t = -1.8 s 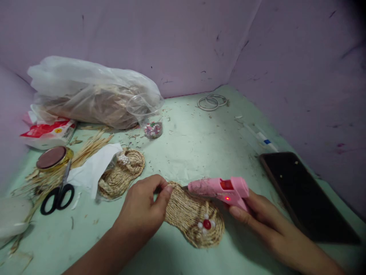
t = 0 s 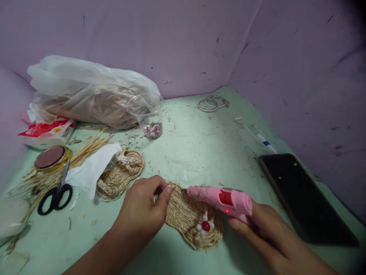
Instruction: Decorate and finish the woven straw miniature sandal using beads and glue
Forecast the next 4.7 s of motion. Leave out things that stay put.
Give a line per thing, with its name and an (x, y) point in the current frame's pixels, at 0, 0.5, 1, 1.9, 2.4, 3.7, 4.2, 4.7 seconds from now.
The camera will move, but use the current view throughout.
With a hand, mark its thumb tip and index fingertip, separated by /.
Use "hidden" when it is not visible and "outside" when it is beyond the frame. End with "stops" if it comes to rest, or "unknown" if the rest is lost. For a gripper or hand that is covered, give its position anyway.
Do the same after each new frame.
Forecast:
pink hot glue gun: (224, 201) (221, 209) (233, 198) (214, 187) (214, 189) (209, 184) stops
left hand: (170, 188)/(166, 197) (170, 188)/(167, 198) (170, 189)/(166, 198) (168, 199)/(171, 208) (167, 201)/(171, 212) (168, 202)/(171, 212) stops
right hand: (231, 224)/(213, 197) (233, 233)/(209, 202) (241, 224)/(228, 198) (219, 206)/(203, 180) (222, 209)/(211, 186) (219, 202)/(207, 188) (218, 200)/(208, 193) (220, 202)/(207, 187)

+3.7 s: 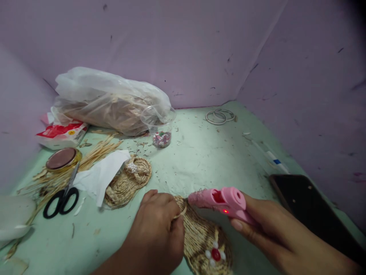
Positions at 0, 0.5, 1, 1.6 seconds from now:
pink hot glue gun: (220, 202) (221, 201) (221, 201) (226, 196)
right hand: (231, 223)/(218, 205) (230, 220)/(219, 212) (233, 223)/(217, 205) (234, 216)/(221, 197)

